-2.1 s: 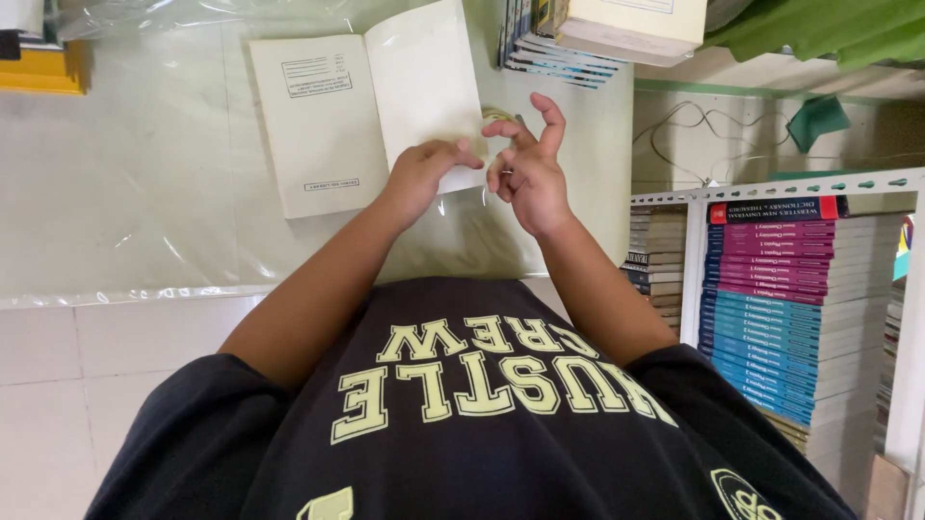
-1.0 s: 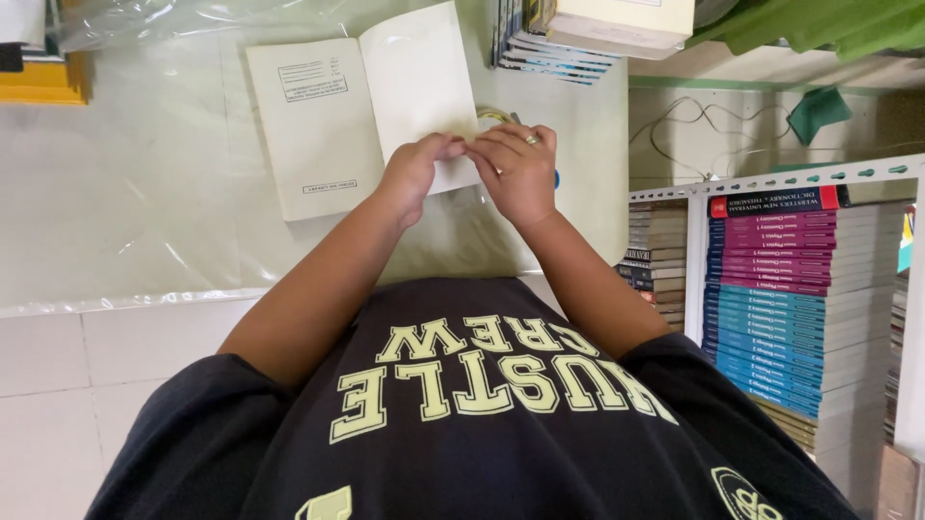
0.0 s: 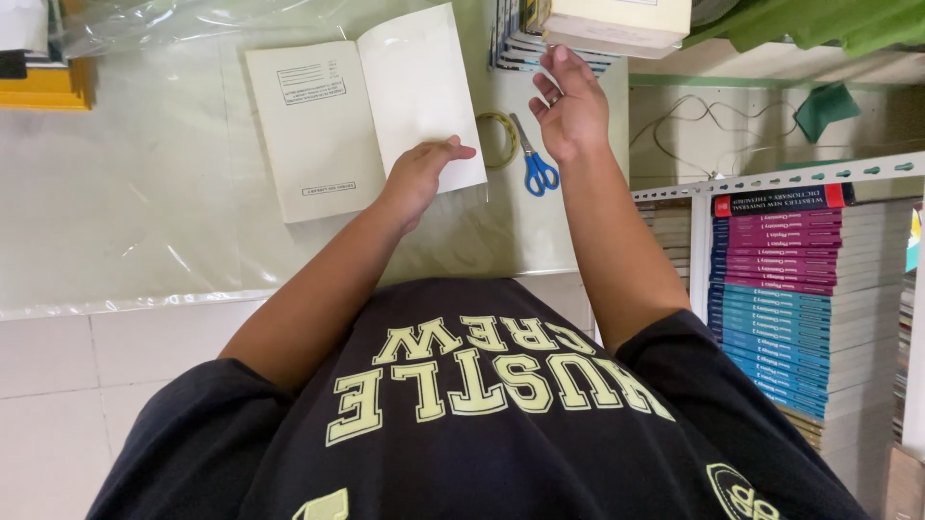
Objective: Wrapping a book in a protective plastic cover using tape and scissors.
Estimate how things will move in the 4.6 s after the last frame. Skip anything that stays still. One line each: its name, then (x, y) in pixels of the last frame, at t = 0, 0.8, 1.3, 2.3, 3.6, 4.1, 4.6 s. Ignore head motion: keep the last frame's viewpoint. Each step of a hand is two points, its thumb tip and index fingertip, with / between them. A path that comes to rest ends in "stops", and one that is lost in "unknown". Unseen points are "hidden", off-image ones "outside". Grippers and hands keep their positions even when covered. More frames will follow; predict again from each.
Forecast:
left hand: (452, 141)/(472, 154) (445, 154)/(454, 150) (467, 219)/(465, 183) (405, 208)/(402, 204) (402, 202)/(404, 206) (408, 190)/(402, 190) (417, 202)/(411, 175)
right hand: (566, 53)/(562, 51) (503, 180)/(508, 142) (492, 191)/(488, 185) (496, 181)/(499, 177) (480, 188)/(477, 177) (481, 170)/(482, 163) (486, 163)/(488, 159)

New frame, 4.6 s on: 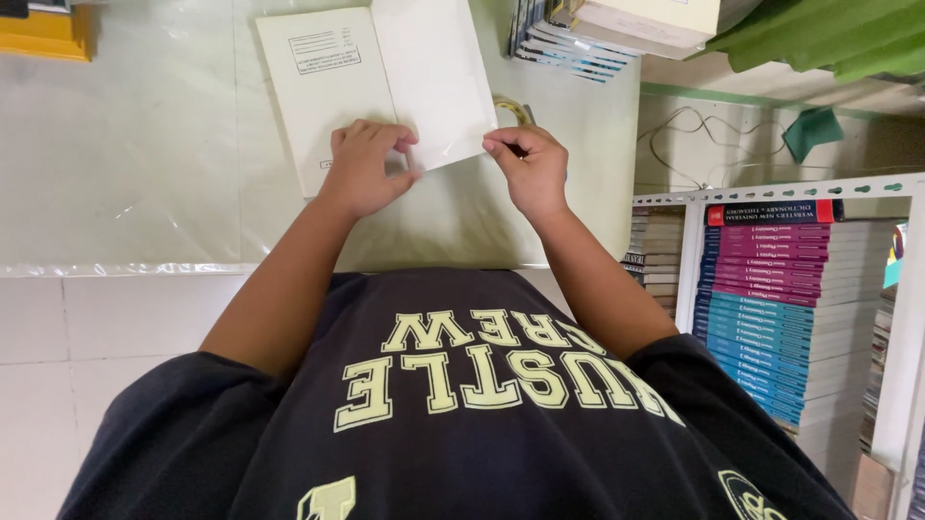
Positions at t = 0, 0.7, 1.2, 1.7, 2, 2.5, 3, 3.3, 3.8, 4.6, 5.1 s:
open white book with clear plastic cover: (380, 90) (377, 89) (394, 94) (404, 107) (401, 105) (392, 105) (400, 104) (400, 101) (412, 101) (334, 98) (329, 97)
left hand: (416, 176)/(411, 148) (429, 163)/(420, 158) (433, 175)/(424, 165) (436, 189)/(433, 181) (477, 204)/(474, 187) (480, 202)/(478, 188) (431, 180)/(422, 171) (396, 227)/(389, 137) (348, 151)/(315, 144) (257, 111)/(220, 88) (336, 170)/(341, 143)
right hand: (489, 143)/(490, 139) (488, 142)/(489, 136) (500, 167)/(499, 163) (500, 193)/(500, 188) (497, 192)/(498, 185) (496, 191)/(500, 189) (506, 177)/(515, 179) (503, 180)/(511, 180) (508, 177)/(518, 177) (427, 192)/(434, 194) (430, 183)/(437, 185)

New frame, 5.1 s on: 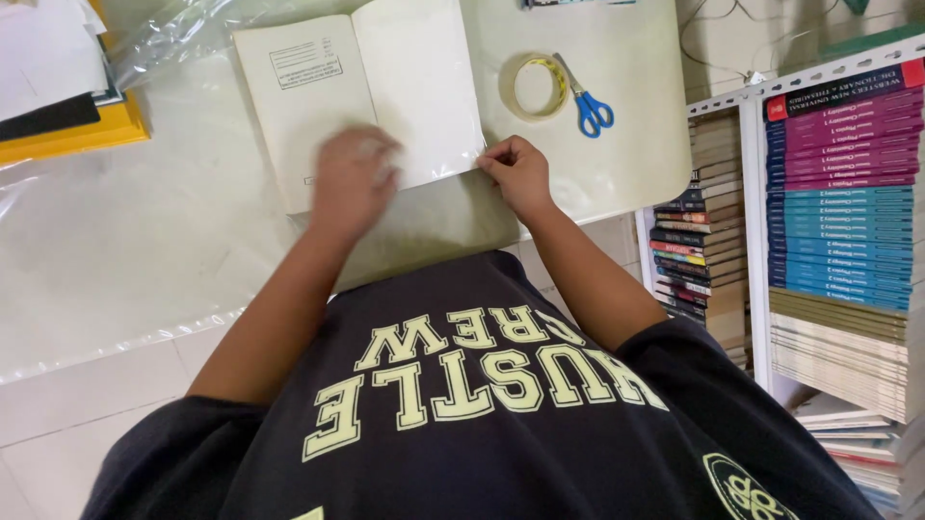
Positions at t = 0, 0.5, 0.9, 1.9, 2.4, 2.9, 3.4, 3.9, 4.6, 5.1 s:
left hand: (390, 173)/(389, 145) (474, 164)/(471, 154) (472, 163)/(470, 158) (480, 199)/(482, 188) (494, 196)/(471, 167) (473, 168)/(468, 170) (465, 165)/(455, 173) (465, 167)/(457, 162) (459, 163)/(460, 155) (471, 188)/(468, 168)

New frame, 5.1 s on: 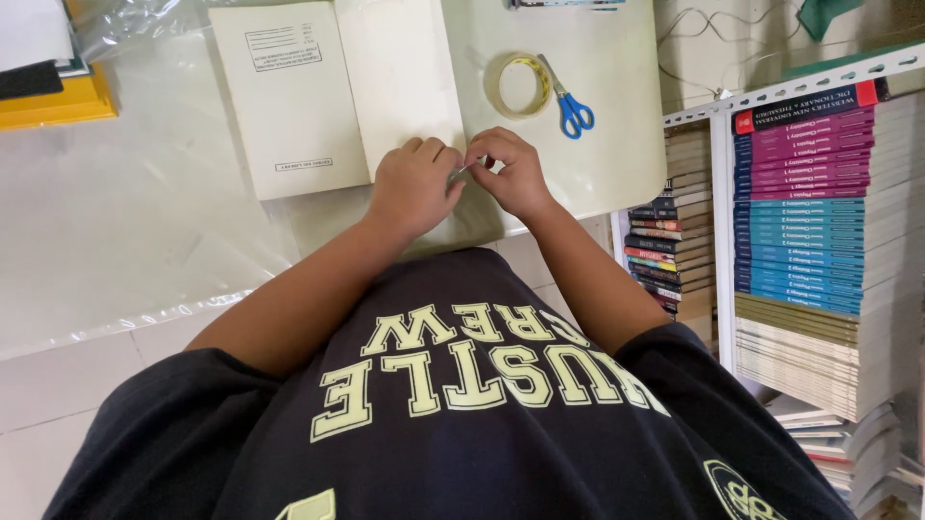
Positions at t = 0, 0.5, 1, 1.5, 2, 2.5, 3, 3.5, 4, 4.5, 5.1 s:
left hand: (457, 185)/(454, 165) (457, 177)/(450, 177) (456, 176)/(453, 176) (455, 177)/(447, 178) (457, 179)/(447, 180) (385, 196)/(392, 174) (389, 194)/(381, 191) (384, 171)/(369, 172) (391, 171)/(361, 157) (392, 171)/(387, 162) (392, 171)/(387, 166)

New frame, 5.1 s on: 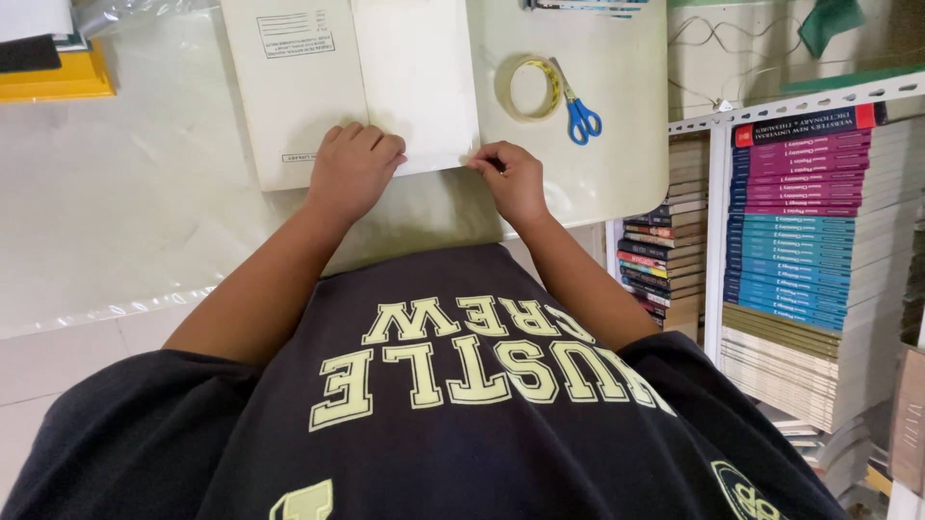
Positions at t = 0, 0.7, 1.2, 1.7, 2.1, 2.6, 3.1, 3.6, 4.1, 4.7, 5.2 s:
open white book with clear plastic cover: (356, 81) (355, 81) (357, 81) (363, 80) (365, 78) (358, 81) (358, 79) (358, 79) (345, 78) (338, 76) (335, 78)
left hand: (399, 159)/(395, 154) (400, 161)/(397, 156) (400, 162)/(398, 156) (402, 181)/(393, 160) (393, 154)/(386, 148) (400, 171)/(388, 169) (400, 160)/(386, 151) (397, 161)/(396, 158) (428, 189)/(438, 152) (427, 190)/(451, 154) (425, 193)/(449, 156)
right hand: (473, 166)/(477, 162) (473, 160)/(465, 140) (476, 156)/(482, 141) (477, 155)/(494, 136) (477, 156)/(489, 135) (471, 158)/(484, 138) (473, 157)/(491, 142) (470, 154)/(488, 140) (459, 157)/(472, 141) (465, 168)/(460, 151) (594, 12)/outside

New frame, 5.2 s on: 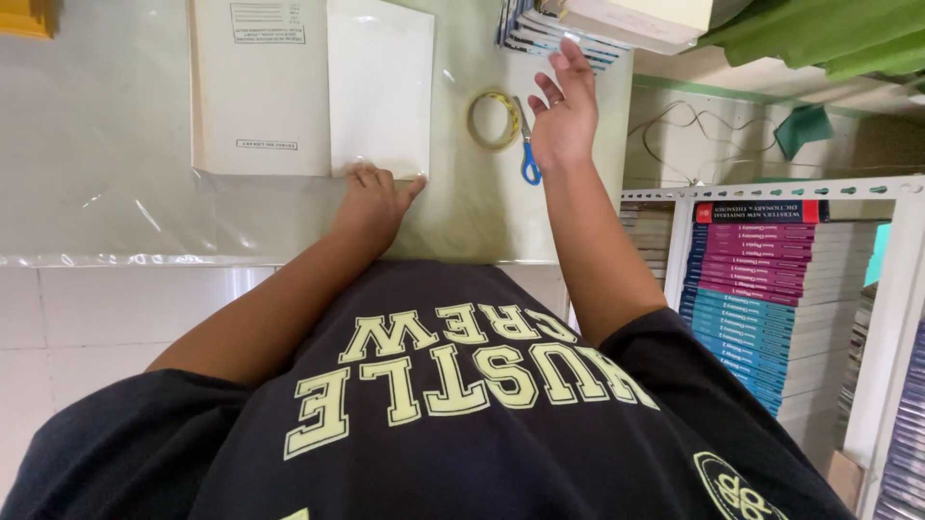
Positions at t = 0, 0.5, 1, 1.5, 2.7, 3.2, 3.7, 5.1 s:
open white book with clear plastic cover: (317, 81) (320, 81) (322, 81) (319, 89) (309, 108) (307, 109) stops
small piece of clear tape: (571, 39) (575, 48) (559, 62) (411, 157) hidden hidden hidden hidden
left hand: (391, 206)/(419, 174) (394, 206)/(421, 173) (395, 203)/(423, 173) (396, 205)/(421, 175) (316, 203)/(346, 188) (312, 204)/(343, 193) (302, 205)/(341, 193) (310, 210)/(333, 195)
right hand: (566, 63)/(572, 47) (582, 54)/(579, 55) (573, 49)/(571, 51) (421, 135)/(424, 133) (383, 183)/(382, 180) (377, 183)/(376, 175) (377, 191)/(376, 183) (402, 195)/(392, 185)

